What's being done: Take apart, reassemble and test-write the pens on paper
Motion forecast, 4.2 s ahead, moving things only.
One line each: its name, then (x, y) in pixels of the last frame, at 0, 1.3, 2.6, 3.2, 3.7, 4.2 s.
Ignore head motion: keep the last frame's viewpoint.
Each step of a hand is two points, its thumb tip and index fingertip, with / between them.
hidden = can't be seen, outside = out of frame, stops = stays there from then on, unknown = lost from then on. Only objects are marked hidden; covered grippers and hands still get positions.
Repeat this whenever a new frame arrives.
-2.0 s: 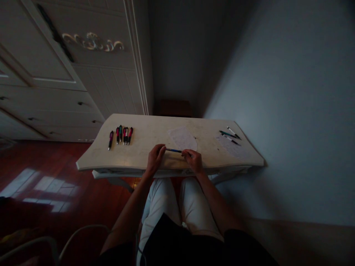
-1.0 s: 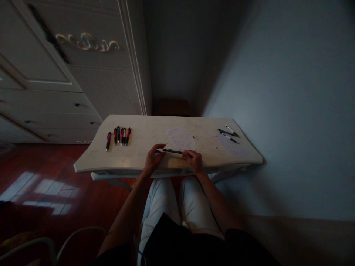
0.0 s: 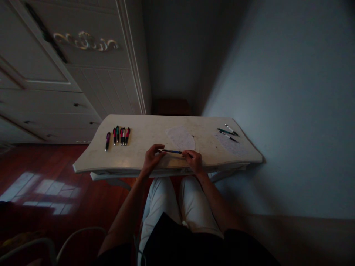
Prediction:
right hand: (183, 152)/(181, 154) (184, 152)/(181, 154) (181, 154)/(180, 154) (181, 153)/(180, 151) (196, 139)/(192, 133) (199, 141)/(193, 136)

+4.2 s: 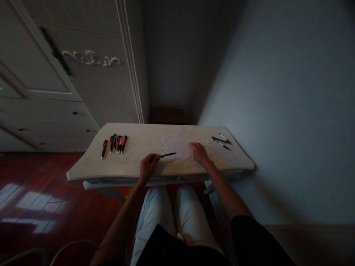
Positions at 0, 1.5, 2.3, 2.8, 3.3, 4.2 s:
right hand: (194, 149)/(189, 144) (181, 158)/(180, 152) (181, 159)/(179, 153) (180, 159)/(179, 154) (180, 158)/(179, 153) (182, 157)/(181, 152)

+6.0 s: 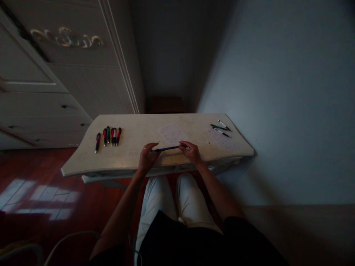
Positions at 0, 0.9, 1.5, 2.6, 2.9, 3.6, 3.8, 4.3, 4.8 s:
blue ballpoint pen: (167, 149) (168, 147) (168, 148) (168, 150) (168, 148) (155, 135) (151, 145) (155, 145) (157, 146)
small white sheet of paper: (172, 134) (172, 134) (172, 134) (172, 134) (172, 134) (173, 136) (170, 138) stops
left hand: (160, 152)/(158, 145) (160, 148)/(161, 150) (159, 147)/(161, 151) (161, 152)/(162, 151) (162, 151)/(161, 151) (143, 141)/(150, 143) (139, 138)/(148, 140) (147, 132)/(149, 135) (149, 133)/(153, 133)
right hand: (179, 147)/(178, 143) (180, 146)/(180, 142) (180, 146)/(180, 142) (179, 147)/(176, 148) (178, 147)/(176, 148) (178, 150)/(177, 145) (175, 154)/(173, 148) (179, 157)/(175, 152) (178, 157)/(174, 152)

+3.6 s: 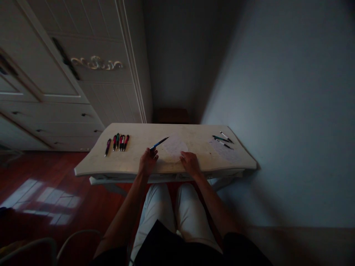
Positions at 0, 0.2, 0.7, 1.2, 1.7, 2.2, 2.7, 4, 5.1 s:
blue ballpoint pen: (159, 143) (154, 152) (158, 152) (160, 153) (165, 152) (168, 153) (172, 149) (178, 153) (183, 153)
left hand: (148, 148)/(153, 150) (145, 144)/(152, 146) (152, 139)/(154, 142) (154, 140)/(157, 141) (161, 140)/(166, 138) (162, 140)/(168, 137) (169, 139)/(175, 136) (168, 166)/(171, 163) (167, 166)/(169, 162)
right hand: (180, 158)/(179, 153) (176, 162)/(175, 156) (180, 165)/(177, 160) (179, 165)/(176, 160) (180, 165)/(177, 159) (180, 165)/(177, 160) (175, 158)/(175, 157) (173, 154)/(172, 154) (176, 153)/(176, 153)

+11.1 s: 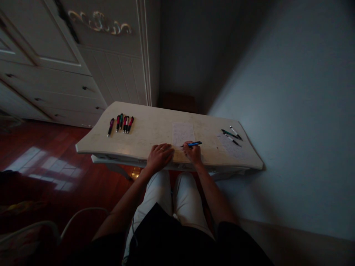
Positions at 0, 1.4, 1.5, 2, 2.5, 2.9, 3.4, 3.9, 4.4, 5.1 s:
blue ballpoint pen: (191, 144) (199, 145) (199, 143) (193, 147) (175, 152) (176, 157) (178, 160) (178, 156) (179, 158) (209, 148)
left hand: (172, 155)/(174, 151) (172, 155)/(174, 151) (172, 155)/(174, 151) (170, 146)/(171, 141) (172, 147)/(172, 145) (173, 154)/(171, 152) (177, 161)/(176, 160) (177, 154)/(175, 154) (179, 158)/(179, 157) (181, 152)/(182, 152)
right hand: (184, 144)/(183, 146) (192, 142)/(190, 145) (193, 141)/(191, 145) (187, 152)/(185, 158) (194, 152)/(185, 159) (189, 159)/(187, 167) (189, 161)/(190, 169) (193, 158)/(192, 167) (189, 161)/(186, 168) (208, 157)/(202, 150)

